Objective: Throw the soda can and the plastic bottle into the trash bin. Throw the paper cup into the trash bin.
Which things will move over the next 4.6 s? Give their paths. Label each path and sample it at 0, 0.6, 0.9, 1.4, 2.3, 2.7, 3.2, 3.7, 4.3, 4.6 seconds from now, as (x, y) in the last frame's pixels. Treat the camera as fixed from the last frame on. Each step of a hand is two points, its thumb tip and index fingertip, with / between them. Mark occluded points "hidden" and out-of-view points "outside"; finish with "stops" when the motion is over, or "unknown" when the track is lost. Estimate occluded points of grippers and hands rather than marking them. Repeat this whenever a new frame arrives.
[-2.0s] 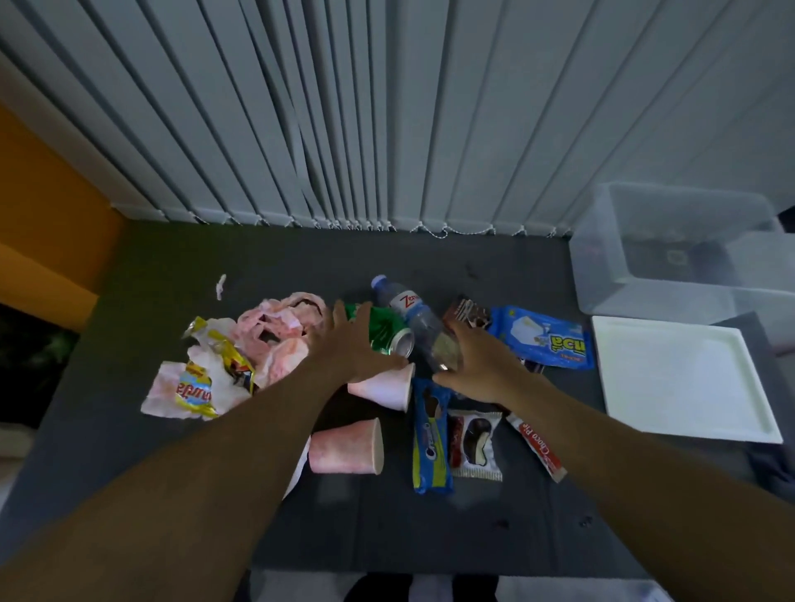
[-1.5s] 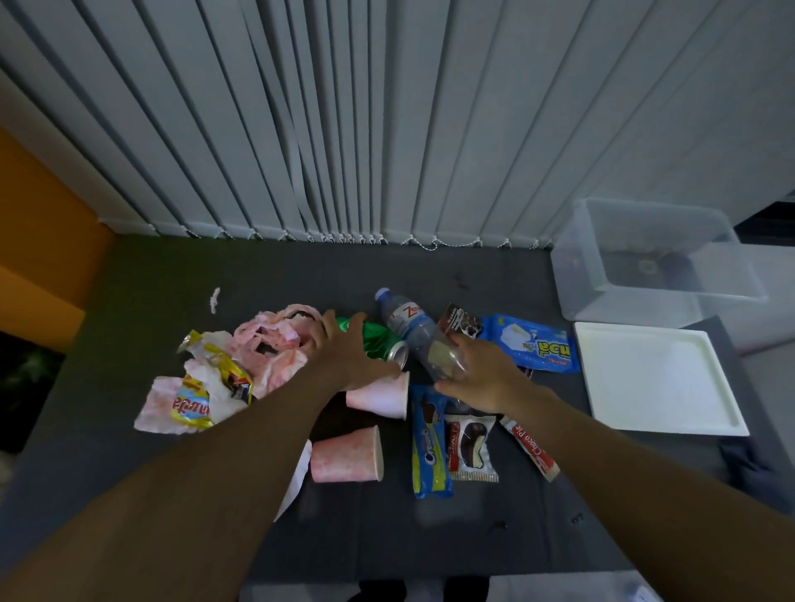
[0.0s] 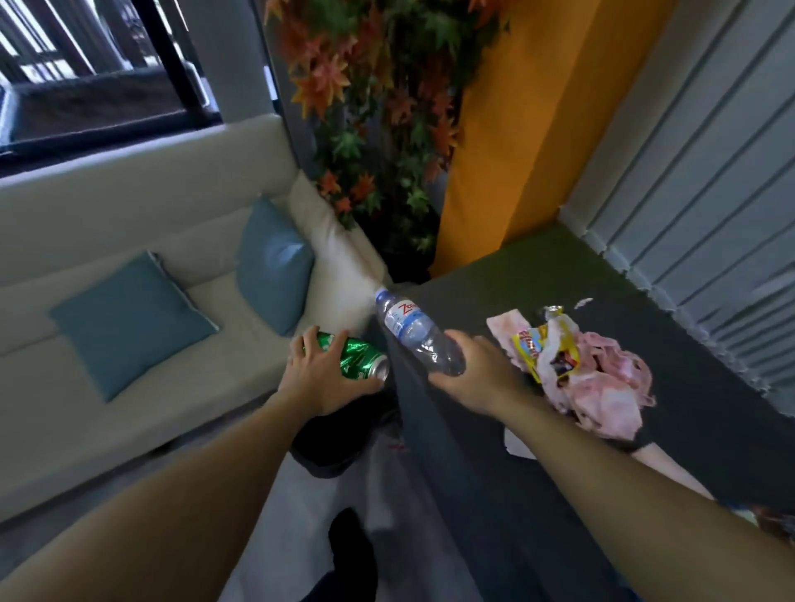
green soda can: (353, 356) (295, 384) (309, 411) (317, 412) (302, 400) hidden hidden hidden hidden hidden
clear plastic bottle: (419, 333) (341, 376) (347, 410) (349, 425) stops
left hand: (383, 378)/(346, 330) (319, 391)/(292, 371) (327, 417)/(304, 398) (335, 424)/(314, 397) (299, 351)/(287, 333) (311, 292)/(297, 268) (398, 269)/(390, 237) (556, 298)/(548, 257) (687, 409)/(680, 366) (646, 483)/(647, 448)
right hand: (429, 374)/(442, 336) (340, 397)/(353, 371) (345, 424)/(356, 405) (341, 423)/(357, 398) (315, 347)/(334, 330) (332, 294)/(354, 276) (427, 282)/(456, 265) (592, 325)/(620, 309) (735, 443)/(767, 428) (688, 487)/(727, 462)

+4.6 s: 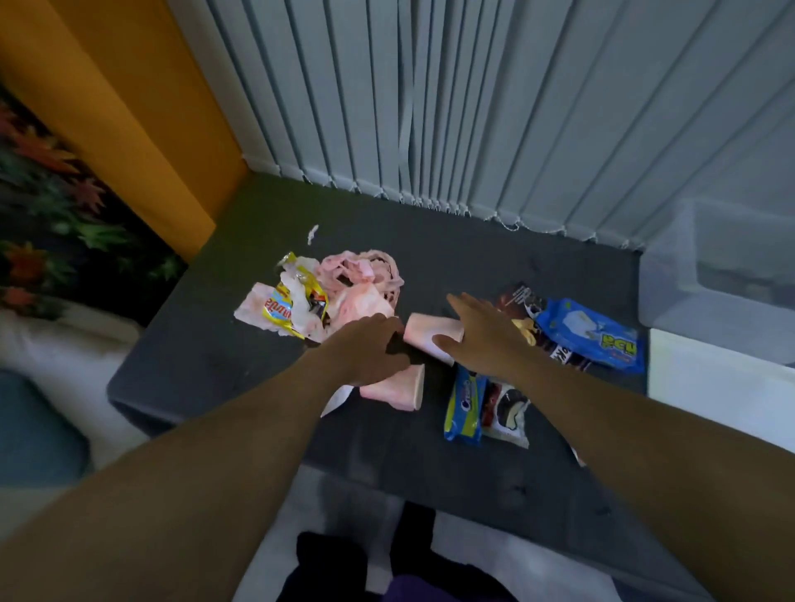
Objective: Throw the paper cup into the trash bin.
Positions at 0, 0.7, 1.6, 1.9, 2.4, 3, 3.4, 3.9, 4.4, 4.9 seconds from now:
pink paper cup: (395, 387) (398, 345) (228, 353) (170, 406) (170, 493) (229, 506) (235, 510) stops
pale pink paper cup: (432, 335) (435, 307) (275, 308) (208, 358) (185, 445) (235, 473) (210, 489) (210, 489) (210, 489) hidden
left hand: (407, 358)/(402, 326) (391, 376)/(386, 322) (193, 387)/(163, 356) (105, 452)/(75, 436) (81, 543)/(56, 533) (150, 521)/(131, 527) (127, 519)/(109, 512) (51, 495)/(36, 482) (42, 415)/(23, 390) (205, 309)/(186, 277)
right hand: (436, 335)/(452, 292) (438, 331)/(449, 293) (246, 338)/(254, 291) (151, 394)/(161, 348) (115, 487)/(123, 446) (172, 501)/(182, 457) (160, 495)/(169, 456) (66, 490)/(90, 445) (75, 401)/(107, 356) (250, 310)/(272, 277)

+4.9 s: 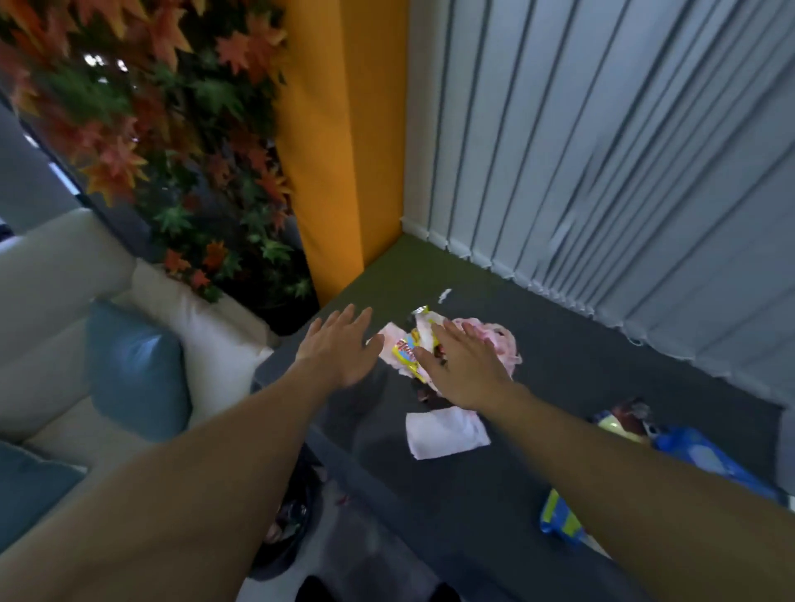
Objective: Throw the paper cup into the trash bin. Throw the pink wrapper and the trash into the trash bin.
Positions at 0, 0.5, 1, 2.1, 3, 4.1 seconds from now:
crumpled pink wrapper: (493, 344) (493, 344) (493, 344) (476, 340) (498, 356) (474, 364)
yellow wrapper with tissue: (407, 349) (407, 349) (407, 349) (428, 349) (423, 373) (413, 370)
left hand: (381, 334)/(368, 304) (466, 333)/(452, 301) (458, 343)/(444, 306) (425, 324)/(431, 322) (434, 364)/(433, 356) (420, 389)/(423, 344)
right hand: (418, 346)/(432, 324) (517, 353)/(527, 329) (501, 365)/(515, 328) (486, 340)/(487, 332) (504, 363)/(515, 349) (480, 386)/(472, 356)

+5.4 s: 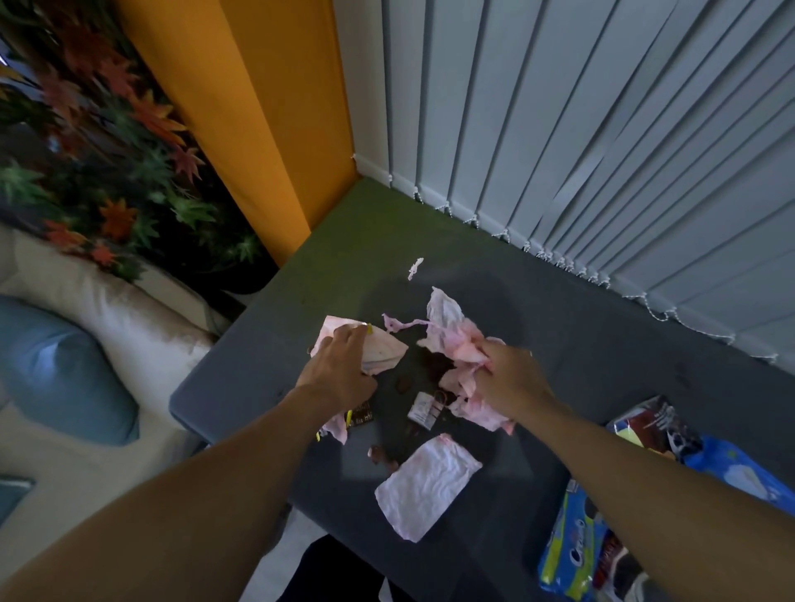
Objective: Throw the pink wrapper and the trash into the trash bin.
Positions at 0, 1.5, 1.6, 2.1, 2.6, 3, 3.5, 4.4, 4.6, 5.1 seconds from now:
crumpled pink wrapper: (462, 354) (486, 373) (485, 373) (489, 375) (508, 358) (519, 377) (527, 371) (516, 367) (499, 345) (457, 291)
yellow wrapper with tissue: (356, 370) (363, 363) (361, 364) (361, 366) (368, 362) (372, 359) (371, 357) (349, 349) (350, 349) (345, 340)
left hand: (369, 380)/(361, 328) (382, 377)/(376, 324) (378, 378)/(372, 333) (378, 381)/(372, 333) (390, 378)/(385, 321) (398, 375)/(393, 315) (399, 369)/(393, 316) (369, 369)/(386, 318) (373, 360)/(385, 319) (355, 330)/(354, 323)
right hand: (479, 366)/(469, 358) (503, 381)/(495, 377) (505, 382)/(499, 378) (507, 382)/(500, 373) (516, 383)/(518, 346) (508, 366)/(518, 369) (513, 358)/(526, 360) (518, 387)/(532, 374) (499, 360)/(506, 345) (463, 299)/(465, 286)

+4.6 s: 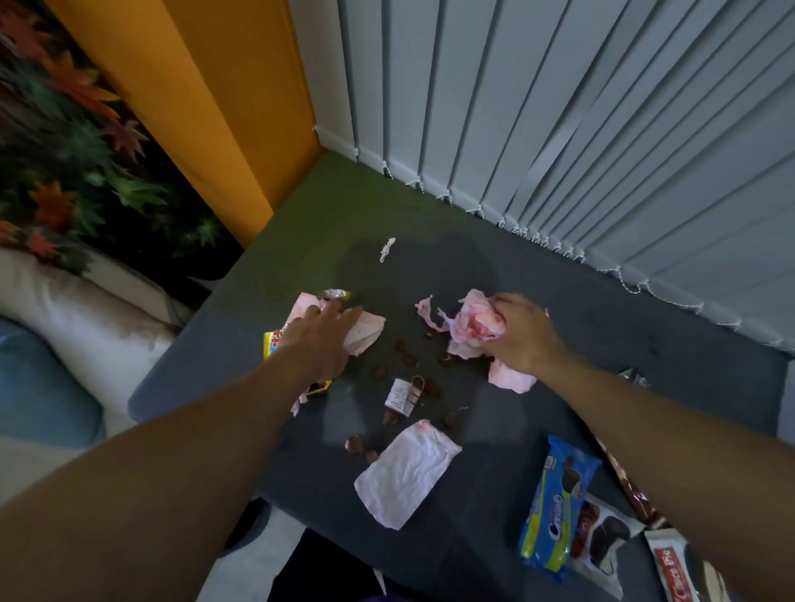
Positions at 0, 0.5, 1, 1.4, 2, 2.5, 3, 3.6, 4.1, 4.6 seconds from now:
crumpled pink wrapper: (476, 326) (432, 273) (398, 280) (456, 288) (472, 396) (418, 426) (407, 425) (412, 496) (415, 486) (426, 487)
yellow wrapper with tissue: (322, 339) (316, 329) (301, 333) (315, 336) (322, 399) (292, 440) (281, 435) (273, 472) (262, 475) (247, 469)
small white tag: (402, 396) (402, 396) (402, 396) (402, 396) (402, 396) (402, 396) (416, 419) (434, 449) (429, 448) (425, 448)
left hand: (347, 349)/(358, 305) (326, 318)/(325, 311) (314, 316)/(318, 317) (333, 317)/(337, 318) (340, 387)/(350, 382) (317, 429)/(323, 420) (312, 422)/(315, 417) (301, 456)/(304, 454) (286, 465)/(302, 445) (268, 460)/(290, 432)
right hand: (476, 342)/(483, 326) (438, 281)/(440, 267) (410, 282)/(409, 286) (462, 297)/(468, 297) (473, 409)/(486, 413) (411, 448)/(417, 419) (408, 431)/(426, 447) (394, 523)/(414, 477) (422, 491)/(423, 468) (435, 499)/(430, 485)

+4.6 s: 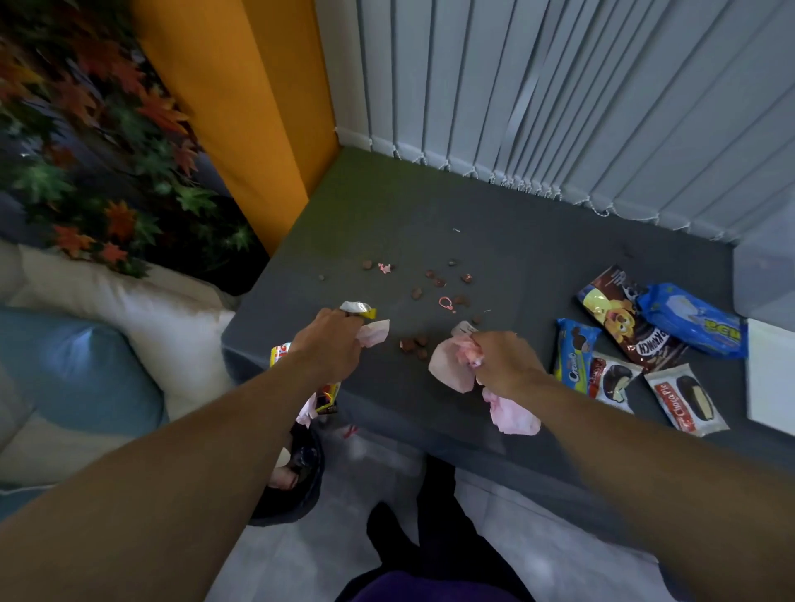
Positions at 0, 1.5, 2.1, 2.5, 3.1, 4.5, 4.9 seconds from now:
crumpled pink wrapper: (470, 355) (214, 397) (277, 417) (297, 431) (251, 464) (207, 503) hidden
yellow wrapper with tissue: (333, 353) (184, 482) (254, 474) (264, 464) (244, 457) (244, 457) hidden
flat white napkin: (450, 362) (217, 419) (269, 433) (287, 445) hidden hidden hidden
small white tag: (463, 329) (205, 385) (263, 406) (280, 419) hidden hidden hidden
left hand: (350, 338)/(361, 324) (139, 464)/(149, 452) (232, 457)/(229, 459) (253, 465)/(254, 451) (217, 487)/(203, 472) (166, 295)/(138, 257) (267, 221)/(257, 181)
right hand: (478, 360)/(472, 355) (225, 395)/(224, 392) (279, 421)/(273, 412) (294, 434)/(289, 426) (253, 474)/(247, 449) (223, 286)/(233, 250) (328, 235)/(350, 203)

